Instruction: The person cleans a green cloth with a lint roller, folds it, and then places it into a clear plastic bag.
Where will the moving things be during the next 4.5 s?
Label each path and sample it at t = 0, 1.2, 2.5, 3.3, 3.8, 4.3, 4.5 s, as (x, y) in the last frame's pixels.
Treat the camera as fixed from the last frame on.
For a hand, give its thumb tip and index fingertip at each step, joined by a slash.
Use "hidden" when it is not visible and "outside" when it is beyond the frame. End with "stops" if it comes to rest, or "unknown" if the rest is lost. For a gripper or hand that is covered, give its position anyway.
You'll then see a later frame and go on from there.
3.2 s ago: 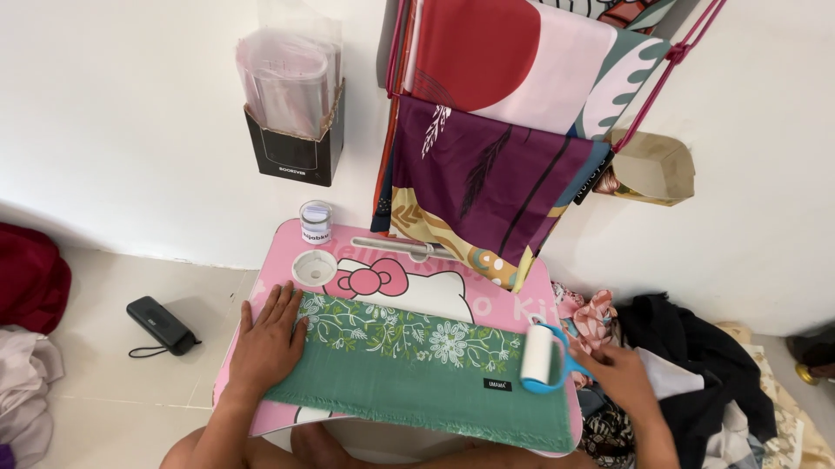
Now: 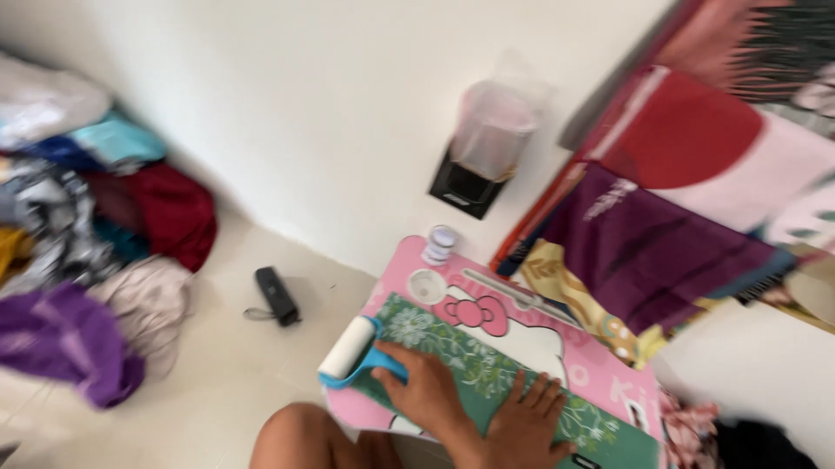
green floral cloth: (489, 387) (489, 387) (468, 451) (490, 411) (475, 400) stops
blue lint roller: (361, 357) (805, 309) stops
left hand: (568, 443)/(558, 393) (542, 430)/(540, 383) (291, 403)/(305, 383) (436, 370)/(432, 329) (436, 369)/(431, 326) (431, 363)/(422, 321) (432, 363)/(422, 321)
right hand: (385, 373)/(385, 347) (823, 355)/outside outside (544, 421)/(561, 387) (485, 399)/(503, 367) outside outside

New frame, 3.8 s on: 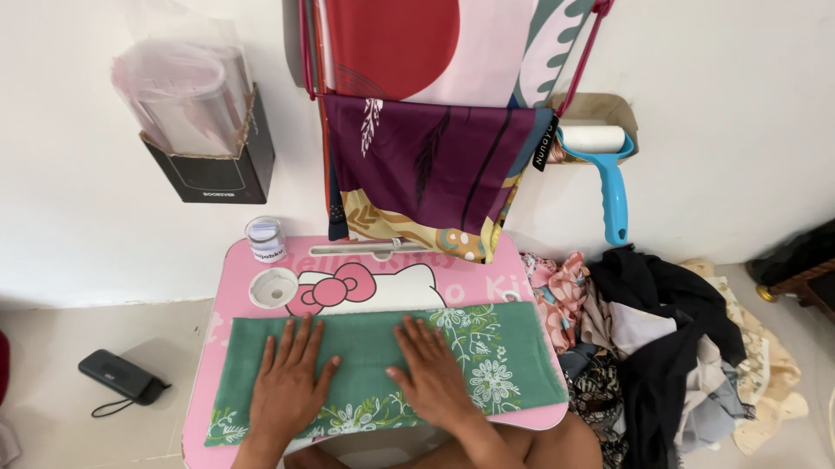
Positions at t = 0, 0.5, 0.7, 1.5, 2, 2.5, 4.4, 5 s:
blue lint roller: (604, 163) (604, 163) (604, 163) (604, 163) (604, 163) (604, 163) (561, 225) (487, 323)
left hand: (336, 360)/(315, 322) (332, 356)/(309, 320) (332, 356)/(309, 320) (333, 355)/(309, 319) (334, 356)/(310, 320) (334, 354)/(310, 318) (319, 343)/(317, 322) (330, 358)/(303, 323)
right hand: (390, 365)/(401, 326) (555, 364)/(568, 351) (550, 371)/(561, 365) (551, 382)/(562, 352) (560, 393)/(571, 362) (484, 378)/(497, 342) (588, 260)/(602, 220) (510, 328)/(492, 312)

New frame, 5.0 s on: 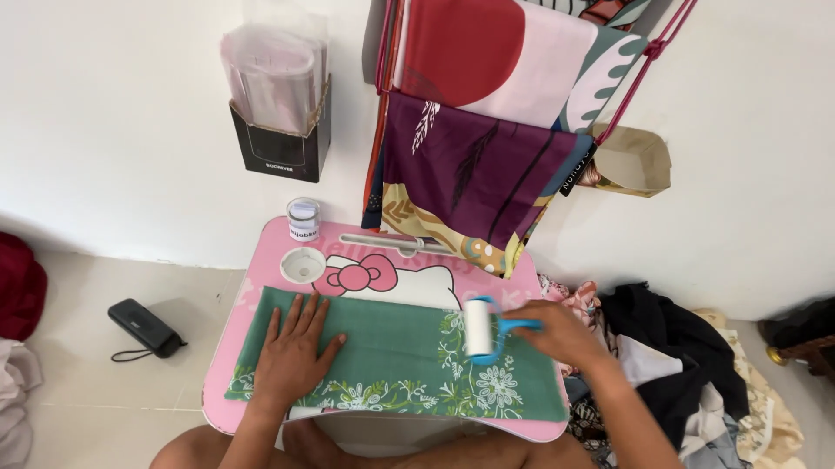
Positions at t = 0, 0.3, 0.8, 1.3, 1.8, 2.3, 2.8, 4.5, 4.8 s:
blue lint roller: (496, 328) (543, 335) (411, 355) (531, 374) (440, 386) (511, 380) (484, 385) (326, 335) (429, 335)
left hand: (341, 337)/(320, 300) (342, 339)/(319, 301) (339, 339)/(319, 300) (341, 339)/(320, 301) (339, 339)/(320, 299) (337, 337)/(316, 299) (325, 331)/(307, 290) unknown
right hand: (519, 334)/(503, 317) (566, 349)/(551, 327) (434, 362)/(415, 343) (555, 391)/(543, 363) (470, 394)/(447, 372) (540, 398)/(524, 369) (514, 400)/(498, 376) (341, 349)/(323, 330) (439, 349)/(424, 330)

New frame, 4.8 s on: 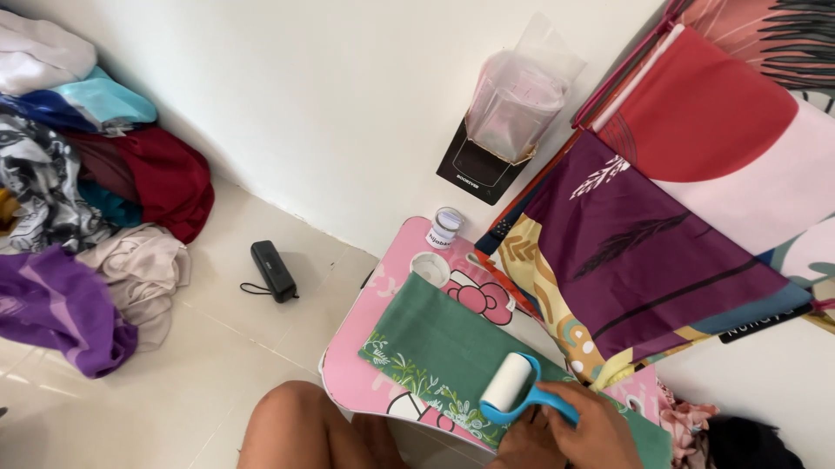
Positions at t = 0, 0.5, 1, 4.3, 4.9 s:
blue lint roller: (524, 391) (423, 309) (463, 310) (429, 351) (562, 407)
right hand: (548, 413)/(538, 386) (445, 323)/(435, 306) (485, 332)/(478, 307) (458, 378)/(451, 346) (607, 440)/(595, 409)

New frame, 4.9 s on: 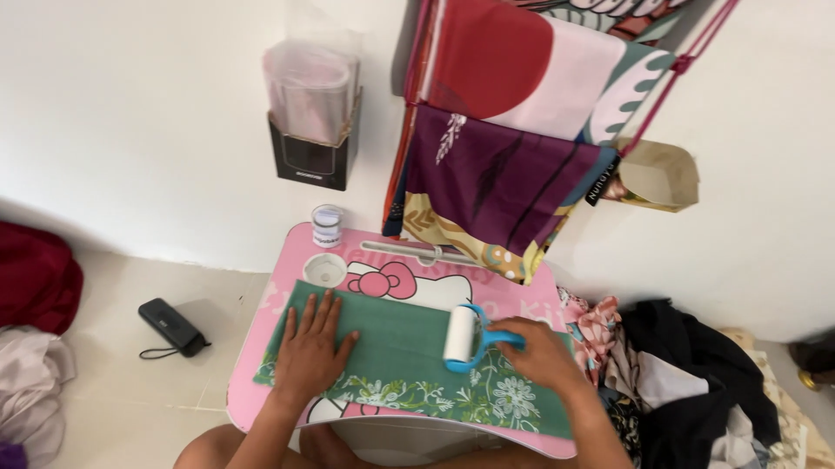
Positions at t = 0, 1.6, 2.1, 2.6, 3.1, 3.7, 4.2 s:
green floral cloth: (417, 362) (423, 366) (417, 355) (414, 339) (458, 339) (471, 350) (471, 351)
blue lint roller: (475, 337) (686, 206) (665, 199) stops
left hand: (355, 334)/(333, 297) (270, 379)/(249, 390) (255, 364)/(252, 372) (277, 305)/(270, 309) (531, 378)/(525, 344) (417, 407)/(418, 345) (429, 410)/(413, 343)
right hand: (506, 350)/(491, 328) (702, 245)/(748, 220) (399, 327)/(413, 298) (383, 306)/(389, 286) (527, 307)/(511, 311) (517, 344)/(528, 301) (520, 355)/(535, 306)

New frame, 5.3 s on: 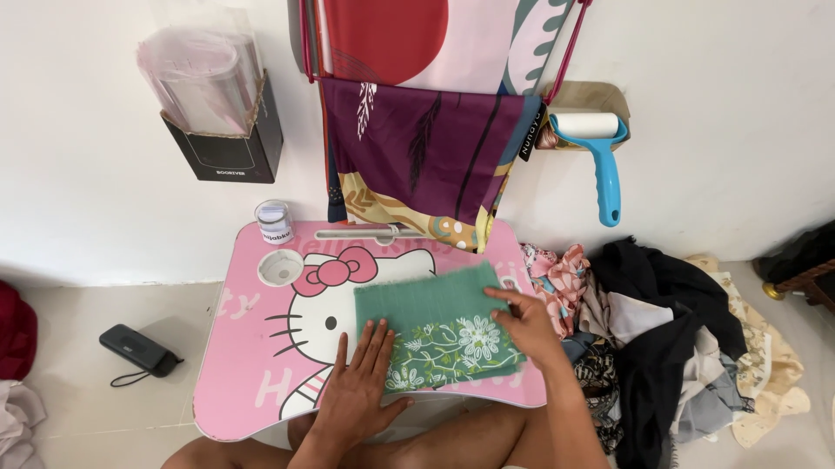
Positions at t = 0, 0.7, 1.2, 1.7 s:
green floral cloth: (437, 330) (428, 332) (413, 336) (434, 343)
left hand: (411, 398)/(388, 332) (405, 402)/(376, 337) (382, 413)/(374, 381) (369, 393)/(374, 371)
right hand: (493, 319)/(485, 292) (484, 326)/(490, 296) (412, 422)/(385, 371) (462, 395)/(424, 368)

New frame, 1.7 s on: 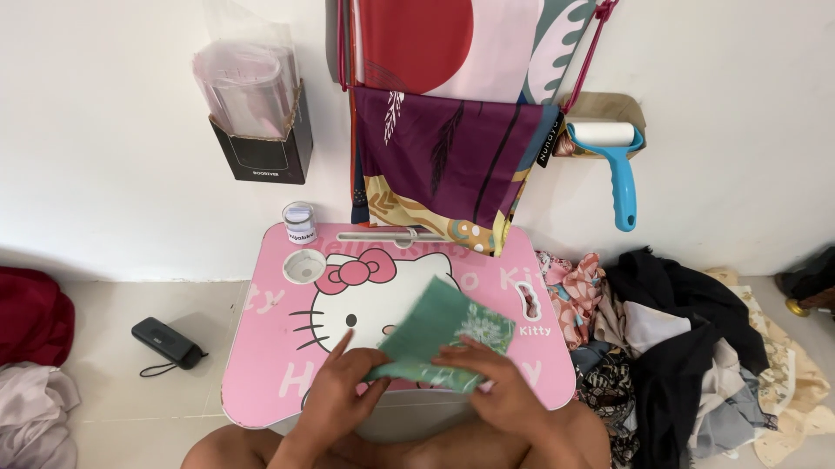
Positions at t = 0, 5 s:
green floral cloth: (446, 339) (421, 329)
left hand: (383, 384)/(388, 363) (468, 377)/(468, 359)
right hand: (472, 389)/(436, 361) (624, 228)/(672, 197)

